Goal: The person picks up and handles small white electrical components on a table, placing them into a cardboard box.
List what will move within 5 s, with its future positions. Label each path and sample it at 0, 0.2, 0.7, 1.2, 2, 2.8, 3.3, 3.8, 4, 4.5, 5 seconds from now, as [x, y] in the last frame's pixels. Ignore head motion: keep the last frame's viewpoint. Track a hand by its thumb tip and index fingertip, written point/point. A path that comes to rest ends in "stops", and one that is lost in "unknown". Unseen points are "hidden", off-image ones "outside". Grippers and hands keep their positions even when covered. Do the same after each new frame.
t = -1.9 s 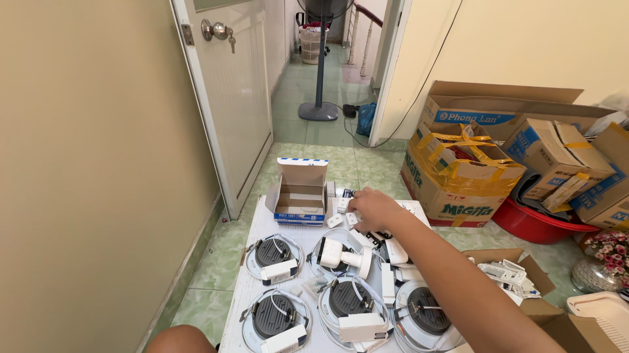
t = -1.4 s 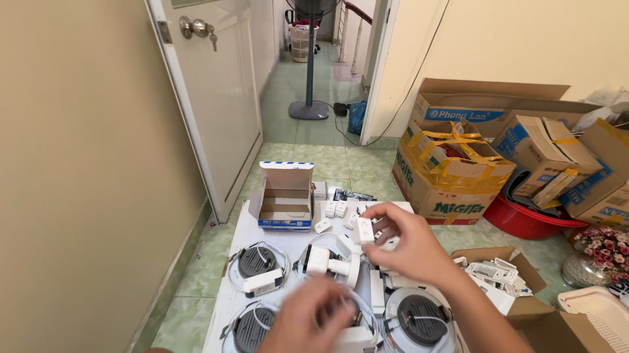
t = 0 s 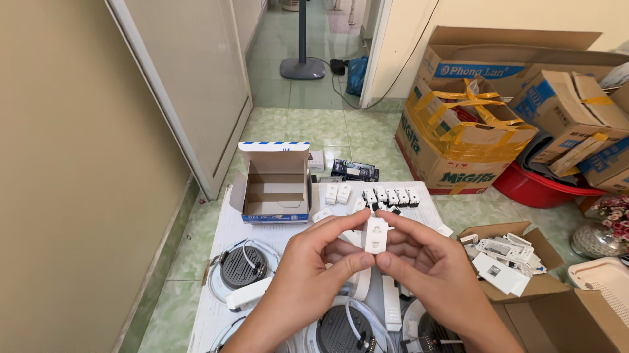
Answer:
white socket module: [375, 235] [376, 238] [377, 240] [380, 249] [381, 250] [377, 248] [378, 247] [378, 249] [379, 250] [383, 257] [383, 248]
left hand: [370, 258]/[371, 214] [372, 263]/[371, 218] [371, 264]/[369, 220] [378, 270]/[376, 235] [375, 270]/[376, 226] [369, 259]/[374, 227] [373, 266]/[377, 229] [382, 270]/[377, 231] [383, 271]/[378, 233] [385, 279]/[386, 237] [381, 267]/[375, 228]
right hand: [380, 260]/[376, 215] [382, 260]/[377, 217] [380, 263]/[380, 221] [380, 271]/[380, 228] [386, 266]/[382, 236] [377, 277]/[378, 227] [384, 265]/[379, 236] [381, 272]/[382, 237] [381, 274]/[382, 233] [392, 259]/[377, 240] [387, 267]/[383, 232]

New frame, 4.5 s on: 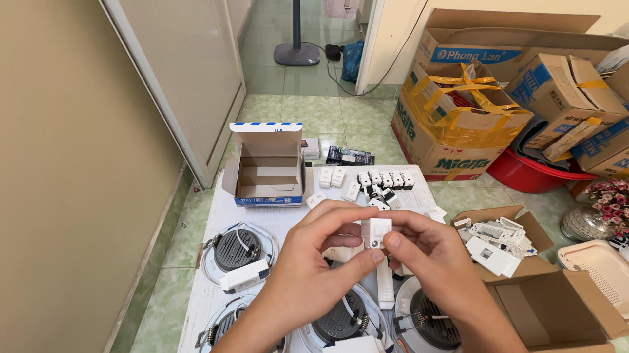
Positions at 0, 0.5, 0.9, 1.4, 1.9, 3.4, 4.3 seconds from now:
left hand: [377, 253]/[379, 211] [374, 241]/[368, 204] [376, 243]/[372, 204] [375, 251]/[377, 206] [378, 253]/[369, 209] [374, 248]/[362, 215] [378, 252]/[361, 216]
right hand: [385, 236]/[371, 218] [381, 244]/[376, 210] [377, 249]/[377, 205] [373, 252]/[378, 206] [371, 250]/[377, 208] [368, 255]/[373, 213] [369, 252]/[372, 211]

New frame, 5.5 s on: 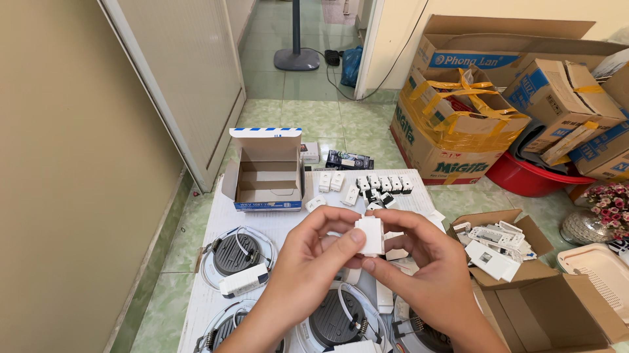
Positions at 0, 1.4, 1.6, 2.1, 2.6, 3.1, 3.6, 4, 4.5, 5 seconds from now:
white socket module: [370, 236] [250, 170] [251, 165] [238, 168] stops
white socket module: [316, 204] [316, 204] [316, 204] [316, 204] [316, 204] [322, 197] [366, 224] [359, 241] [351, 231] [360, 230]
left hand: [359, 234]/[359, 220] [229, 196]/[219, 185] [236, 194]/[228, 181] [231, 196]/[235, 190] [214, 193]/[210, 194] [215, 191]/[192, 210] [359, 244]/[365, 199] [367, 257]/[356, 214] [353, 250]/[348, 209] [360, 251]/[352, 204]
right hand: [364, 259]/[375, 215] [253, 183]/[255, 163] [256, 174]/[255, 161] [246, 180]/[246, 176] [324, 165]/[321, 163] [327, 204]/[319, 191] [357, 244]/[380, 228] [370, 251]/[364, 218] [360, 248]/[355, 213] [364, 253]/[365, 211]

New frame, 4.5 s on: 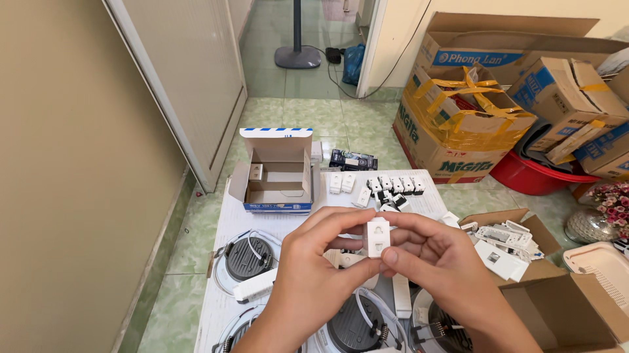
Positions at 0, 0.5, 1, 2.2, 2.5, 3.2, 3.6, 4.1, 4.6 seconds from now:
white socket module: [377, 237] [388, 236] [388, 242] [386, 240] [389, 242] [391, 241] [390, 244] [396, 251] [397, 243]
left hand: [383, 258]/[377, 215] [393, 260]/[380, 210] [386, 259]/[388, 227] [390, 263]/[380, 220] [390, 265]/[382, 221] [396, 266]/[382, 216] [397, 268]/[387, 223] [399, 272]/[397, 228] [397, 268]/[387, 221]
right hand: [385, 254]/[377, 217] [389, 260]/[389, 216] [407, 251]/[388, 226] [387, 266]/[388, 219] [401, 256]/[384, 222] [394, 265]/[394, 226] [393, 266]/[392, 228] [402, 251]/[386, 231] [400, 263]/[393, 223]

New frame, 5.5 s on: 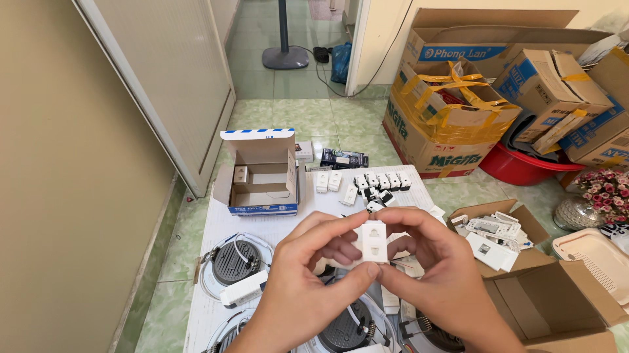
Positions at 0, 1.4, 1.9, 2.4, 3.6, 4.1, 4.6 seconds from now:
left hand: [374, 265]/[369, 214] [366, 255]/[356, 222] [363, 254]/[356, 222] [369, 257]/[350, 224] [359, 248]/[351, 224] [350, 242]/[361, 227] [363, 259]/[362, 224]
right hand: [372, 263]/[376, 219] [364, 262]/[371, 220] [363, 266]/[373, 221] [363, 259]/[367, 218] [360, 268]/[370, 219] stops

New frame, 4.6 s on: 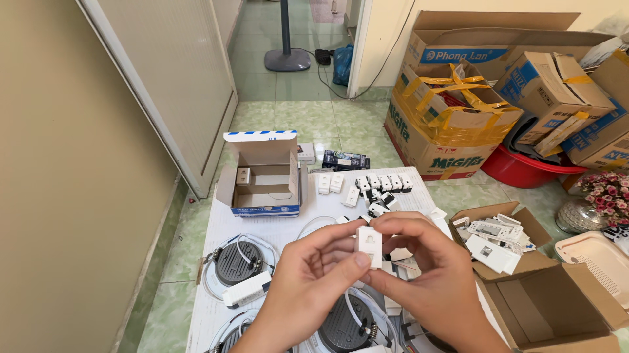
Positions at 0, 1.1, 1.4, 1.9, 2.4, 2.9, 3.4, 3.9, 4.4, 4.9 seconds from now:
white socket module: [369, 246] [255, 169] [250, 179] stops
white socket module: [324, 183] [324, 183] [324, 183] [324, 183] [325, 183] [325, 182] [325, 181] [334, 200] [378, 229] [369, 236]
left hand: [366, 260]/[365, 224] [241, 199]/[235, 185] [241, 200]/[237, 191] [243, 212]/[230, 193] [247, 213]/[235, 191] [242, 224]/[229, 198] [216, 197]/[207, 209] [298, 232]/[287, 230] [383, 251]/[375, 205] [374, 259]/[366, 212]
right hand: [363, 265]/[375, 228] [258, 181]/[255, 161] [256, 187]/[255, 176] [283, 159]/[300, 166] [285, 176]/[299, 183] [284, 162]/[300, 170] [320, 200]/[326, 169] [334, 220]/[327, 187] [378, 255]/[374, 203] [383, 256]/[367, 213]

